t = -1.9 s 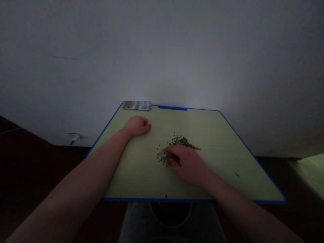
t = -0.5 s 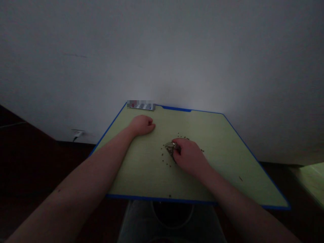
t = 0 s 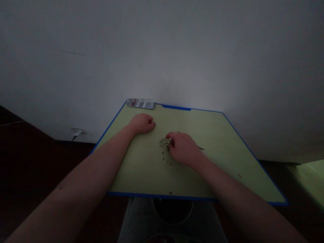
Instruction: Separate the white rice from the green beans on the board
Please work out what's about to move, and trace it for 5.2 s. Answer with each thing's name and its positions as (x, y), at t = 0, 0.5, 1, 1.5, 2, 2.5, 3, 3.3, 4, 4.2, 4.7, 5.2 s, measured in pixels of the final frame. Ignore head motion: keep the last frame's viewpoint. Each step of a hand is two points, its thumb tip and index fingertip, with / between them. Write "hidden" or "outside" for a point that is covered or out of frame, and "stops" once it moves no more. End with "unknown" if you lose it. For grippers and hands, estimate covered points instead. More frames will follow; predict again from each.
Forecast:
clear plastic protractor: (166, 143) (161, 155) (165, 161) (180, 175) (157, 156) (131, 180) (155, 181) (163, 183) (142, 199) (155, 199) (174, 193) (200, 180)
left hand: (154, 124)/(148, 127) (154, 124)/(148, 127) (154, 124)/(148, 126) (154, 124)/(148, 126) (154, 122)/(147, 124) stops
right hand: (172, 143)/(166, 139) (169, 152)/(158, 150) (175, 160)/(163, 158) (190, 178)/(180, 169) (167, 154)/(155, 152) (137, 168)/(127, 182) (160, 172)/(150, 175) (169, 177)/(160, 178) (146, 190)/(142, 206) (159, 191)/(151, 204) (177, 190)/(167, 195) (207, 178)/(196, 174)

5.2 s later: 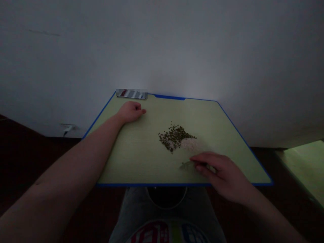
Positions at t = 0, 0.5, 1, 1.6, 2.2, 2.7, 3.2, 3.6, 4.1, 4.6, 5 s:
clear plastic protractor: (190, 167) (188, 163) (180, 179) (188, 158) (187, 152) (189, 151) (187, 156) (185, 162) (187, 153) (183, 157) (178, 159)
right hand: (197, 165)/(187, 161) (194, 160)/(185, 157) (189, 175)/(178, 172) (196, 169)/(184, 161) (190, 159)/(183, 155) (193, 156)/(186, 154) (193, 161)/(185, 159) (191, 165)/(182, 162) (193, 158)/(184, 155) (187, 162)/(179, 159) (184, 165)/(176, 161)

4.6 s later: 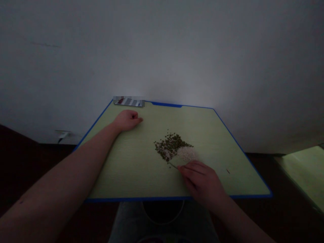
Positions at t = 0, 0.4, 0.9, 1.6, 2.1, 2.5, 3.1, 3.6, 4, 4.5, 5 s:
clear plastic protractor: (179, 168) (174, 171) (189, 164) (173, 167) (160, 167) (163, 180) (168, 190) (169, 183) (171, 170) (185, 167) (175, 159)
right hand: (183, 174)/(175, 171) (180, 177)/(171, 173) (194, 170)/(186, 168) (179, 172)/(170, 169) (167, 165)/(159, 166) (170, 175)/(161, 175) (177, 186)/(167, 185) (177, 189)/(167, 186) (178, 183)/(168, 177) (193, 175)/(184, 170) (180, 165)/(171, 162)

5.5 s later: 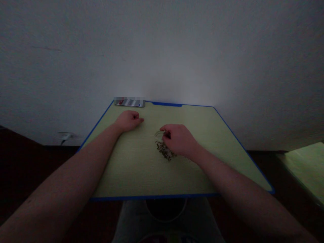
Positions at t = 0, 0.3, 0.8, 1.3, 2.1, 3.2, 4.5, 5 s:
clear plastic protractor: (161, 135) (158, 147) (163, 136) (161, 143) (177, 172) (174, 176) (157, 167) (181, 168)
pile of green beans: (167, 150) (163, 153) (164, 155) (163, 157) (170, 145) stops
right hand: (166, 135)/(159, 131) (164, 146)/(157, 144) (169, 136)/(162, 133) (168, 145)/(160, 142) (189, 177)/(177, 174) (184, 181)/(173, 178) (164, 166)/(155, 167) (188, 171)/(180, 169)

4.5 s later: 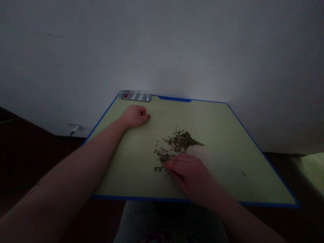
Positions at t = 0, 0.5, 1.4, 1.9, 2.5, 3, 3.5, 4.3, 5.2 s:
clear plastic protractor: (163, 168) (189, 170) (159, 172) (142, 191) (177, 191) (191, 190) (196, 175) (204, 178) (193, 172)
right hand: (171, 168)/(161, 168) (198, 175)/(189, 172) (170, 170)/(159, 171) (150, 181)/(138, 191) (185, 184)/(171, 184) (207, 194)/(190, 187) (210, 186)/(198, 177) (220, 187)/(205, 181) (205, 182)/(192, 173)

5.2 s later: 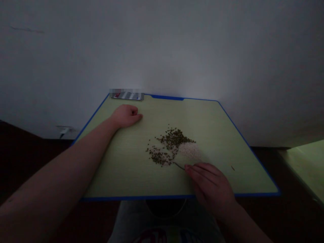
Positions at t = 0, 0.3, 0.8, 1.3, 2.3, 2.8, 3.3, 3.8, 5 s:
clear plastic protractor: (184, 168) (181, 173) (181, 175) (184, 169) (179, 175) (180, 170) (179, 172) (174, 176) (191, 164)
right hand: (195, 177)/(182, 170) (194, 182)/(180, 174) (195, 183)/(182, 176) (194, 178)/(183, 170) (193, 184)/(180, 177) (191, 179)/(180, 172) (192, 181)/(178, 173) (186, 185)/(174, 178) (201, 175)/(190, 166)

